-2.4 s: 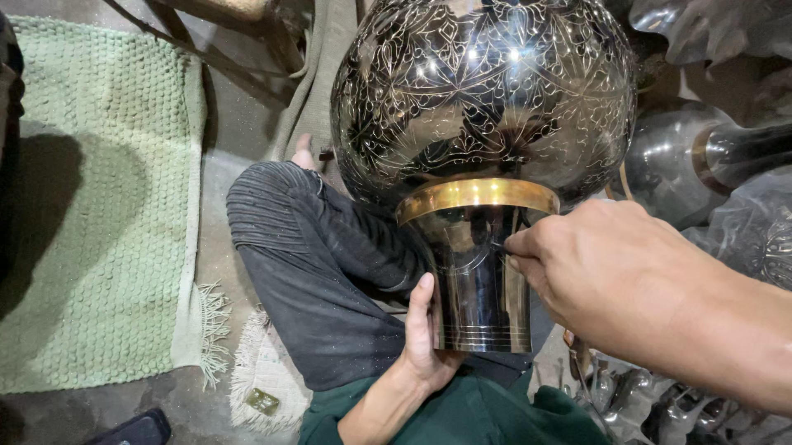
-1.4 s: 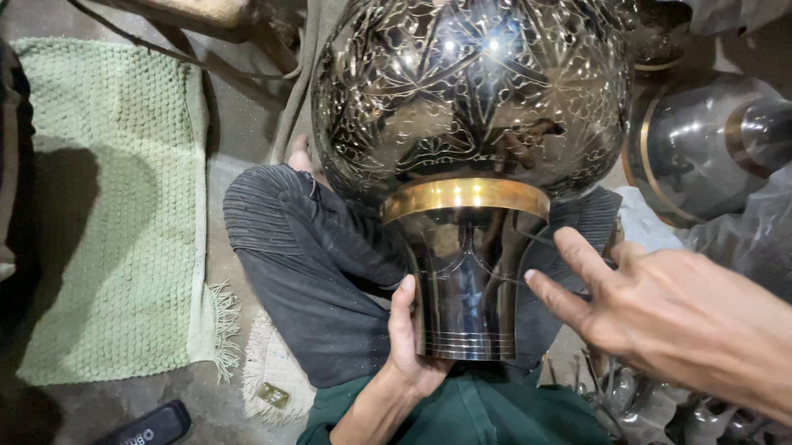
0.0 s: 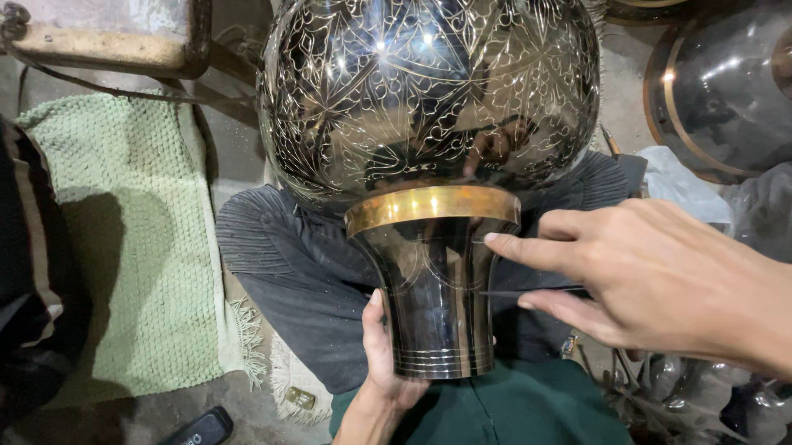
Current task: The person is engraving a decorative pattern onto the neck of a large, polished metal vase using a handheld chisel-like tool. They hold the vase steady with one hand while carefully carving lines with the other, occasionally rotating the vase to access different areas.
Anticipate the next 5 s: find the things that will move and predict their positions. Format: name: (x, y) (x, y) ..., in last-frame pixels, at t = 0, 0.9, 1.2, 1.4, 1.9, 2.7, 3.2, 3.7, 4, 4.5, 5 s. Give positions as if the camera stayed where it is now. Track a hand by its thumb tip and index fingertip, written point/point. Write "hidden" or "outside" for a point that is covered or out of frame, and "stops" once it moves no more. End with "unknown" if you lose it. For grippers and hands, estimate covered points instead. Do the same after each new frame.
two-pronged metal engraving divider: (557, 284) (558, 278) (560, 279) (559, 280) (559, 282) (553, 279) (540, 269) (549, 258) (546, 258) (550, 263) (628, 95)
left hand: (376, 284)/(446, 278) (481, 297)/(386, 187) (482, 298)/(385, 189) (481, 301)/(391, 190) (487, 332)/(485, 240) (468, 341)/(488, 246) (475, 336)/(489, 242) (472, 334)/(488, 243) (474, 332)/(490, 241) (476, 332)/(478, 236) (280, 49)/outside
right hand: (530, 306)/(498, 241) (532, 311)/(512, 237) (531, 314)/(512, 239) (531, 312)/(513, 240) (532, 307)/(512, 243) (536, 302)/(504, 246) (544, 289)/(502, 248) (562, 299)/(498, 246) (574, 294)/(504, 242) (557, 297)/(510, 239) (594, 82)/(583, 76)

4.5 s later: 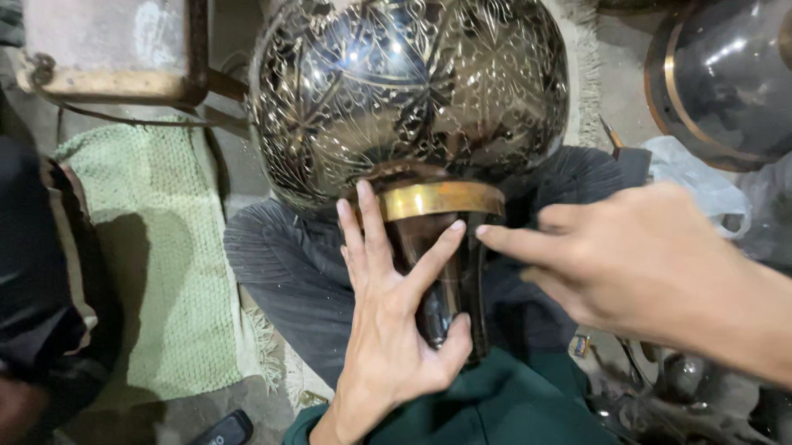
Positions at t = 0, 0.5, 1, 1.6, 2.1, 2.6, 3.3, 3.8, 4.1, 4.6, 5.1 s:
large engraved dark metal vase with gold band: (411, 138) (422, 130) (412, 122) (410, 121) (385, 133) (407, 130) (400, 132) (397, 138) (383, 135) (412, 117) (399, 121)
two-pronged metal engraving divider: (532, 250) (616, 78) (585, 32) (625, 29) (621, 244) (548, 270) (539, 270) (523, 276) (491, 249) (432, 249) (422, 245)
left hand: (460, 320)/(453, 226) (255, 62)/(240, 15) (224, 112)/(255, 83) (262, 157)/(276, 135) (452, 328)/(446, 280) (462, 311)/(469, 256) (460, 308)/(466, 254) (458, 308)/(466, 253) (419, 299)/(382, 250) (386, 268)/(436, 261) (381, 274)/(427, 267)
right hand: (541, 283)/(491, 228) (580, 68)/(570, 62) (567, 27)/(547, 32) (598, 27)/(577, 46) (569, 257)/(608, 191) (531, 280)/(545, 231) (525, 277)/(534, 233) (515, 288)/(512, 235) (544, 296)/(500, 233) (450, 273)/(456, 237) (449, 267)/(454, 236)

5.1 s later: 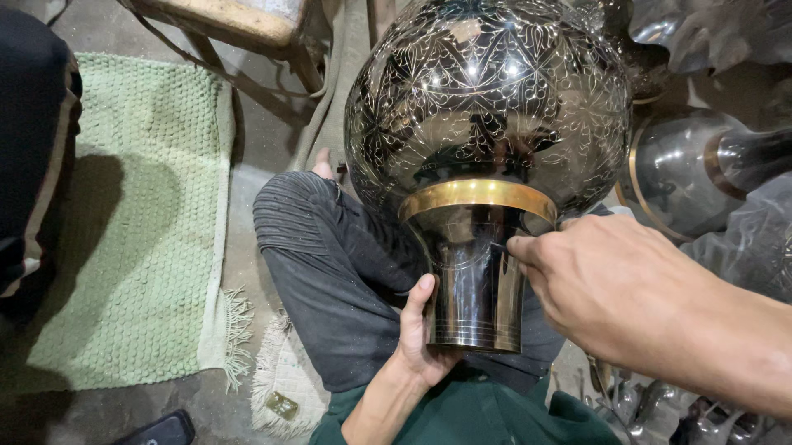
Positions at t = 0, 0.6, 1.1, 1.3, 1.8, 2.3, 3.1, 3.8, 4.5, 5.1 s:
large engraved dark metal vase with gold band: (485, 141) (484, 146) (484, 153) (486, 156) (491, 163) (487, 166) (516, 167) (537, 161) stops
two-pronged metal engraving divider: (505, 247) (549, 264) (560, 281) (552, 288) (572, 292) (577, 295) (590, 302) (588, 297) (585, 298) (578, 297)
left hand: (429, 274)/(472, 278) (420, 276)/(469, 276) (413, 278)/(465, 280) (411, 281)/(463, 281) (409, 279)/(471, 279) (406, 280)/(476, 283) (487, 324)/(397, 231) (530, 304)/(515, 178) (528, 302)/(514, 178) (534, 345)/(543, 248)
right hand: (539, 268)/(531, 247) (561, 308)/(521, 254) (605, 310)/(547, 285) (567, 316)/(552, 251) (569, 315)/(551, 251) (558, 318)/(538, 259) (574, 329)/(559, 259) (566, 324)/(557, 255) (564, 324)/(555, 257) (558, 321)/(550, 257)

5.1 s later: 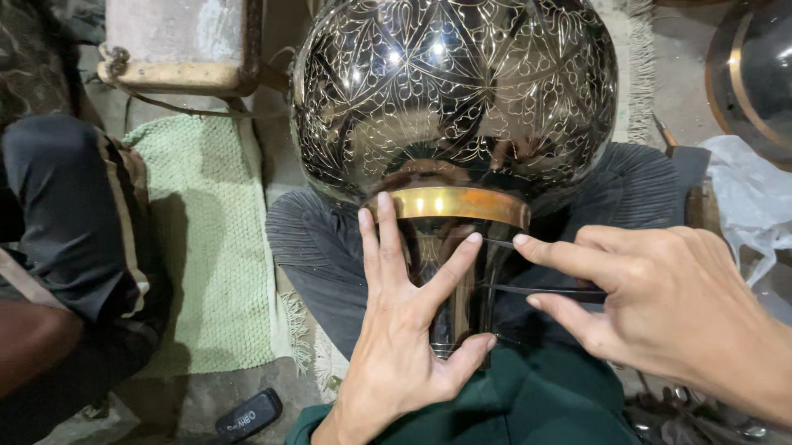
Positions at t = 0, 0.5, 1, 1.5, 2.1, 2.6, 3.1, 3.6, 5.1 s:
large engraved dark metal vase with gold band: (452, 142) (460, 143) (462, 143) (461, 145) (460, 144) (456, 146) (451, 129) (450, 118) (450, 128)
two-pronged metal engraving divider: (557, 278) (553, 272) (556, 276) (544, 262) (547, 255) (583, 267) (620, 98) outside (570, 278)
left hand: (490, 344)/(473, 239) (489, 340)/(485, 239) (490, 335)/(489, 235) (489, 335)/(488, 236) (485, 338)/(485, 238) (475, 339)/(444, 226) (288, 34)/(286, 6) (280, 130)/(317, 108) (486, 304)/(502, 252)
right hand: (537, 308)/(518, 235) (542, 301)/(515, 242) (536, 302)/(516, 239) (557, 291)/(511, 244) (580, 315)/(507, 244) (579, 313)/(557, 214) (587, 99)/(562, 98) outside/(620, 4) (550, 284)/(564, 230)

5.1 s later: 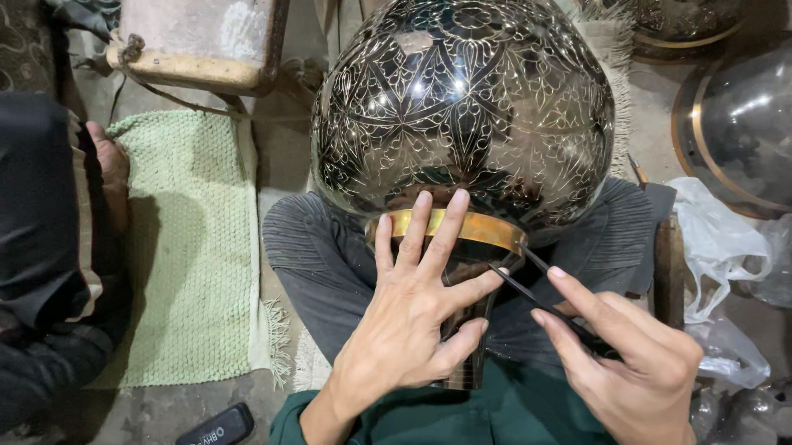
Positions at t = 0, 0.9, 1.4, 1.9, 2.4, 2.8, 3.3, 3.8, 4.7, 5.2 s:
large engraved dark metal vase with gold band: (460, 161) (438, 163) (436, 150) (429, 151) (425, 154) (428, 155) (434, 156) (443, 162) (442, 169) (441, 176)
two-pronged metal engraving divider: (563, 309) (496, 279) (455, 274) (432, 275) (473, 275) (473, 275) (513, 291) (522, 301) (514, 304) (514, 285)
left hand: (483, 329)/(501, 280) (406, 306)/(388, 272) (394, 292)/(436, 292) (391, 292)/(432, 296) (383, 295)/(428, 292) (383, 293)/(427, 292) (378, 293)/(423, 292) (378, 297)/(427, 293) (369, 301)/(419, 295) (365, 305)/(420, 297)
right hand: (543, 313)/(560, 264) (552, 340)/(510, 270) (466, 311)/(468, 273) (447, 302)/(457, 279) (509, 327)/(461, 269) (485, 331)/(459, 270) (561, 330)/(484, 289) (565, 335)/(489, 292) (518, 335)/(510, 270) (559, 320)/(496, 262)

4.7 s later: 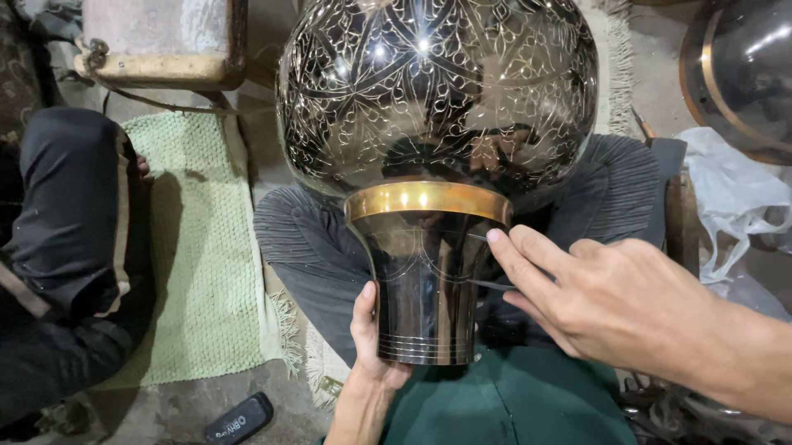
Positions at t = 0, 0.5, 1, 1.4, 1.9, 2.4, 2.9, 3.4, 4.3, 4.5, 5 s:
two-pronged metal engraving divider: (512, 272) (514, 253) (520, 249) (544, 249) (528, 242) (602, 130) (635, 44) (657, 112) (546, 283) stops
left hand: (369, 281)/(422, 272) (365, 285)/(423, 274) (366, 286)/(430, 271) (367, 285)/(429, 274) (364, 279)/(417, 270) (278, 80)/(283, 55) (264, 140)/(302, 115) (293, 174)/(315, 153) (461, 300)/(478, 262) stops
right hand: (519, 305)/(506, 237) (564, 286)/(492, 231) (561, 277)/(491, 230) (562, 268)/(491, 229) (546, 282)/(499, 230) (587, 121)/(573, 116) (617, 42)/(604, 51) (649, 104)/(625, 91) (531, 292)/(552, 250) stops

